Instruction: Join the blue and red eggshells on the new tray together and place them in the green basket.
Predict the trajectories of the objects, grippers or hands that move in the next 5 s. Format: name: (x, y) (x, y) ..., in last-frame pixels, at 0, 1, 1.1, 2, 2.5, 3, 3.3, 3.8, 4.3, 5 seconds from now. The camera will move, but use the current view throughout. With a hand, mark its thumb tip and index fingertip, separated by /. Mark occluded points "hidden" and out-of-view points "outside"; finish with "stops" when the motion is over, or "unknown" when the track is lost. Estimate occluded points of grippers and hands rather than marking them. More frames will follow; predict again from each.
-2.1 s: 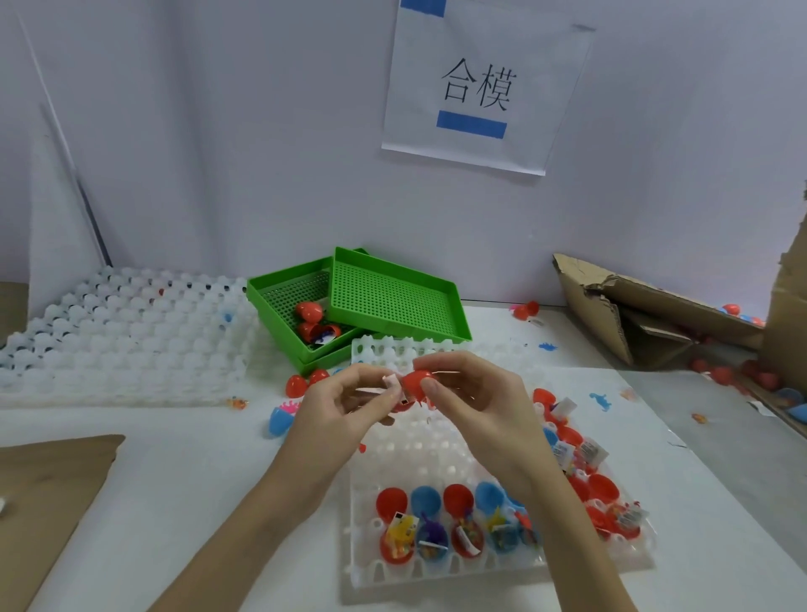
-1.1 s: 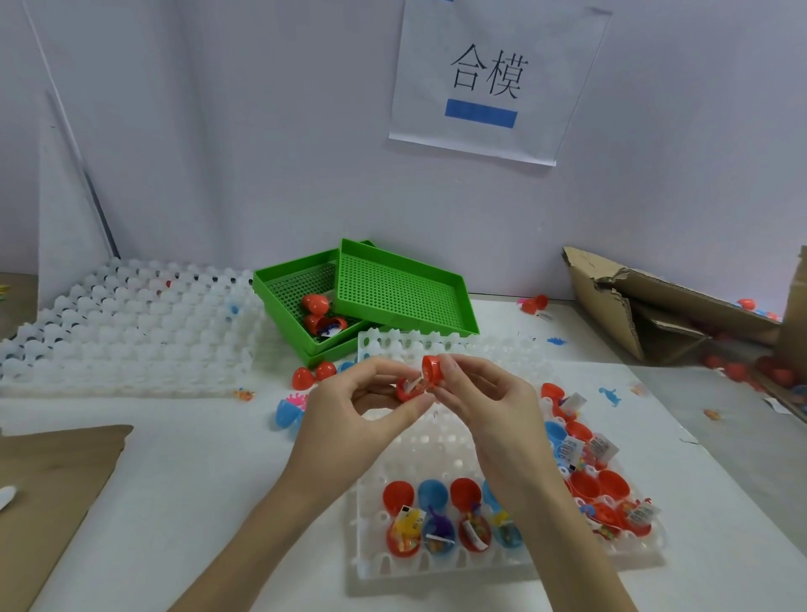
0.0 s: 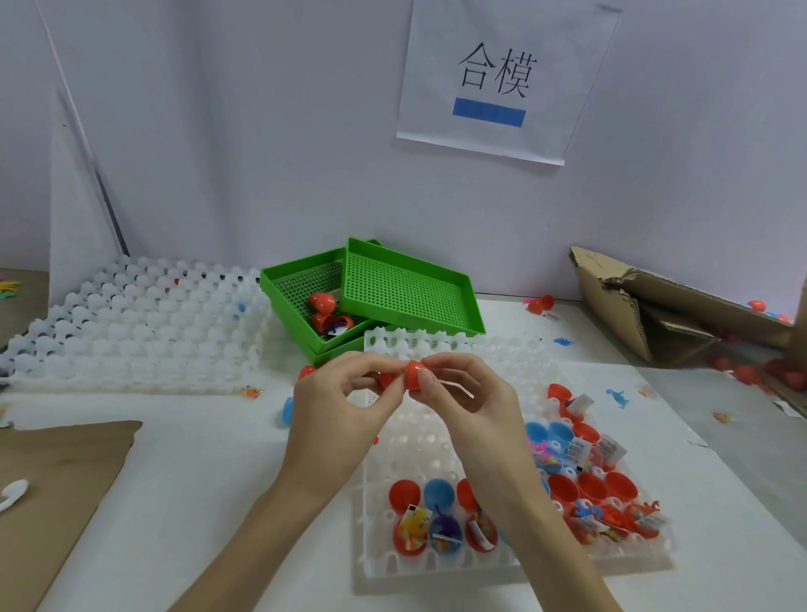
red plastic toy egg: (406, 376) (419, 360) (419, 361) (415, 366) (412, 371) (411, 374) (414, 373) (415, 375) (411, 375) (423, 367)
right hand: (423, 373)/(424, 366) (427, 367)/(429, 341) (427, 367)/(427, 340) (424, 370)/(428, 348) (424, 371)/(423, 354) (418, 375)/(420, 358) (415, 378)/(417, 359) (411, 378)/(416, 359) (407, 378)/(414, 359) (424, 370)/(423, 356)

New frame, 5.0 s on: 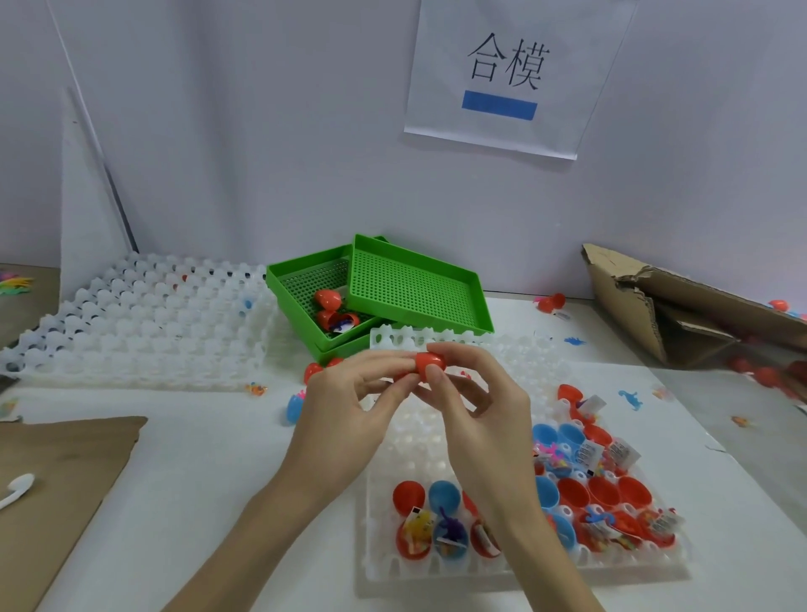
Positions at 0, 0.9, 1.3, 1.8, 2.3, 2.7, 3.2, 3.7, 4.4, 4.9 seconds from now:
red plastic toy egg: (429, 366) (410, 371) (424, 367) (431, 365) (425, 368) (421, 361) (424, 373) (420, 375) (433, 356) (434, 365)
left hand: (414, 377)/(425, 358) (403, 383)/(402, 367) (410, 377)/(416, 357) (410, 372)/(421, 351) (411, 376)/(418, 346) (421, 381)/(415, 342) (433, 391)/(422, 364) (434, 393)/(415, 363) (419, 364)/(431, 328) (408, 354)/(437, 340)
right hand: (429, 369)/(429, 354) (408, 384)/(411, 361) (423, 372)/(425, 352) (433, 367)/(434, 351) (426, 373)/(430, 356) (437, 365)/(430, 340) (418, 388)/(426, 351) (410, 403)/(415, 338) (436, 367)/(423, 327) (418, 371)/(426, 326)

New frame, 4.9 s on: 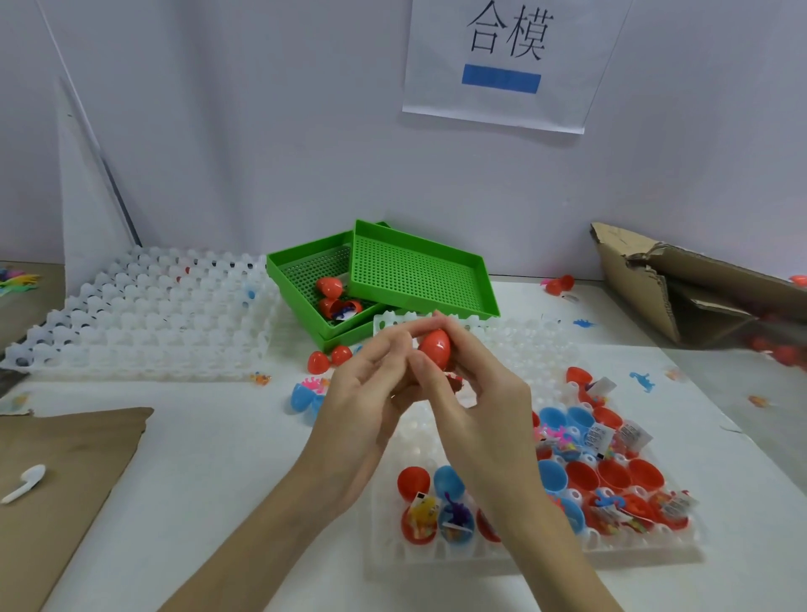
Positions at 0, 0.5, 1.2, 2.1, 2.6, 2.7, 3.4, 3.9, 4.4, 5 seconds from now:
red plastic toy egg: (435, 350) (408, 348) (435, 337) (720, 244) hidden hidden hidden hidden hidden hidden
red plastic toy egg: (585, 385) (585, 385) (585, 385) (585, 385) (587, 386) (588, 387) (458, 396) (432, 377) (429, 366) (423, 364)
left hand: (408, 338)/(439, 323) (390, 327)/(442, 346) (392, 331)/(415, 332) (350, 317)/(395, 366) (356, 320)/(398, 367) (354, 318)/(398, 367) (461, 418)/(447, 383) (427, 380)/(423, 371) (424, 363)/(426, 354) (420, 369)/(422, 348)
right hand: (418, 355)/(426, 309) (397, 378)/(418, 319) (426, 358)/(438, 306) (557, 260)/(547, 261) (588, 370)/(561, 359) (586, 369)/(562, 359) (472, 381)/(472, 389) (456, 363)/(453, 353) (455, 353)/(447, 344) (431, 364)/(433, 346)

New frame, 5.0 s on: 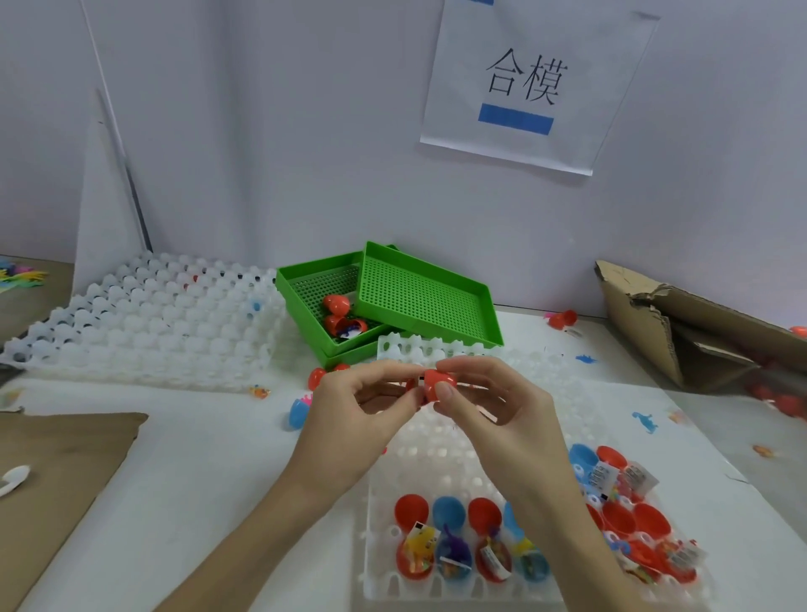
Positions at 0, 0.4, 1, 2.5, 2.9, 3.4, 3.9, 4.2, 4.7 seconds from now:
red plastic toy egg: (432, 386) (433, 380) (429, 378) (414, 381) (427, 372) (429, 366) (435, 374) stops
left hand: (425, 392)/(428, 370) (426, 390)/(428, 377) (421, 389)/(424, 378) (419, 380)/(410, 364) (430, 390)/(422, 338) (426, 385)/(426, 347) (432, 381)/(432, 365) (435, 384)/(426, 372) (413, 373)/(413, 363)
right hand: (438, 387)/(440, 369) (456, 374)/(451, 363) (459, 373)/(451, 359) (431, 384)/(429, 359) (449, 373)/(445, 349) (461, 365)/(449, 345) (461, 364)/(447, 347) (466, 361)/(444, 354) (466, 362)/(444, 360)

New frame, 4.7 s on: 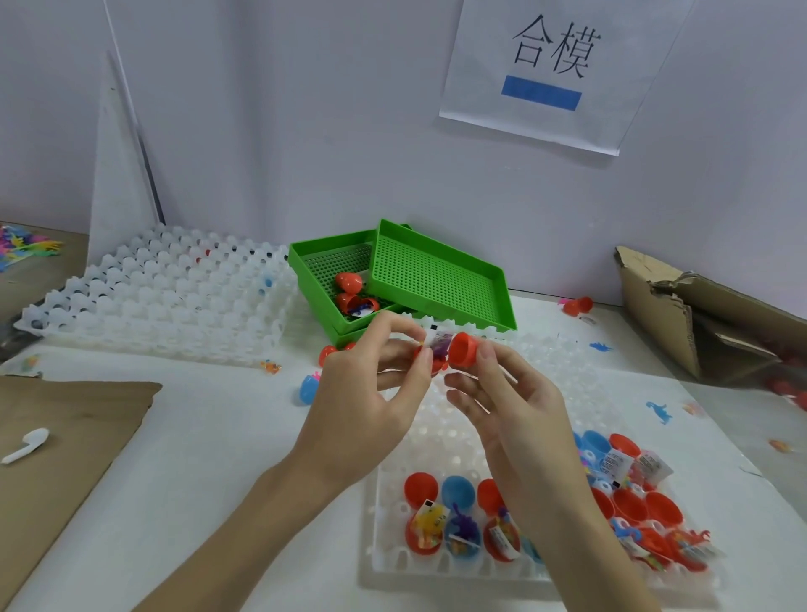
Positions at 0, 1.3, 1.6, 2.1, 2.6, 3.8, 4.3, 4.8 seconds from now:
left hand: (428, 353)/(428, 342) (435, 367)/(435, 358) (444, 372)/(449, 350) (443, 363)/(442, 334) (447, 377)/(443, 328) (439, 362)/(449, 328) (452, 378)/(445, 327) (437, 375)/(437, 328)
right hand: (483, 343)/(459, 341) (455, 358)/(447, 347) (468, 353)/(459, 339) (468, 355)/(458, 334) (472, 351)/(458, 334) (469, 351)/(460, 334) (473, 352)/(465, 330) (439, 370)/(450, 327)

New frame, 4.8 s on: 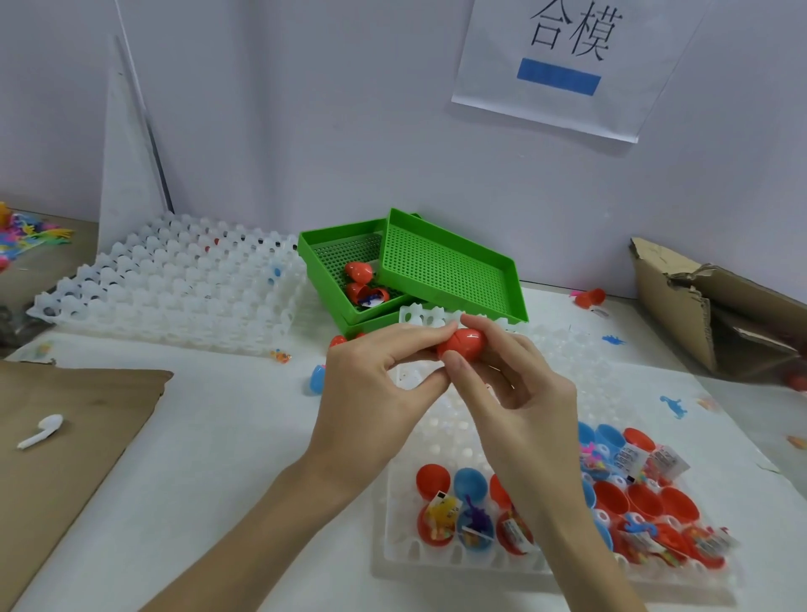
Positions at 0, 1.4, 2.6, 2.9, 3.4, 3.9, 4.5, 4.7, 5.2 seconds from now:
red plastic toy egg: (462, 344) (475, 356) (471, 357) (469, 356) (460, 349) (466, 359) stops
left hand: (451, 366)/(451, 319) (462, 351)/(474, 353) (453, 341)/(474, 358) (450, 340)/(471, 361) (446, 341)/(461, 349) (469, 366)/(463, 356) (480, 375)/(456, 349) (481, 376)/(458, 350) (478, 374)/(454, 356)
right hand: (454, 361)/(464, 318) (447, 374)/(466, 318) (447, 373)/(461, 340) (446, 374)/(468, 330) (481, 360)/(463, 319) (443, 378)/(455, 338) (445, 379)/(456, 330) (450, 383)/(455, 337) (445, 381)/(457, 338)

